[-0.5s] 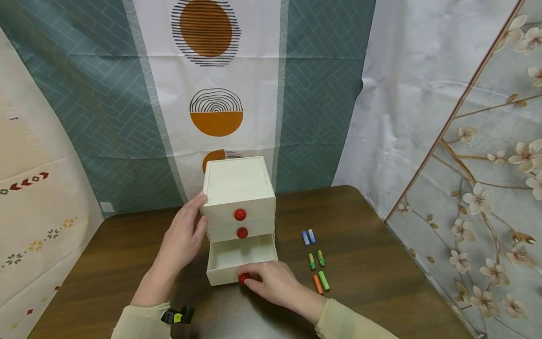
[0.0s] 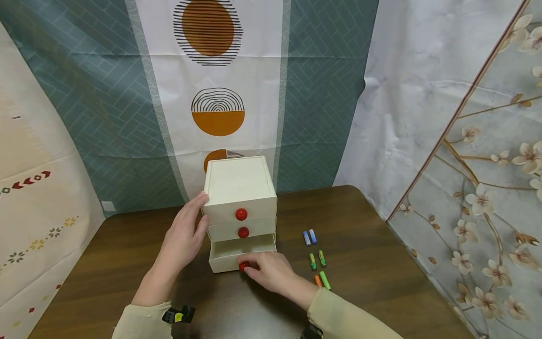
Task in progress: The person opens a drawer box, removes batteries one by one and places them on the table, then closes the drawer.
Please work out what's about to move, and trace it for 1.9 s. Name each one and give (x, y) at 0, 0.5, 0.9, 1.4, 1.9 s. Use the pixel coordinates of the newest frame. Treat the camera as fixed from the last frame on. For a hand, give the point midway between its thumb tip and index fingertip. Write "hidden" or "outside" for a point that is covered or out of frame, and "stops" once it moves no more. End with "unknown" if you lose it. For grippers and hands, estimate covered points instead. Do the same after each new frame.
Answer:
right hand: (238, 267) (239, 259) (239, 252) stops

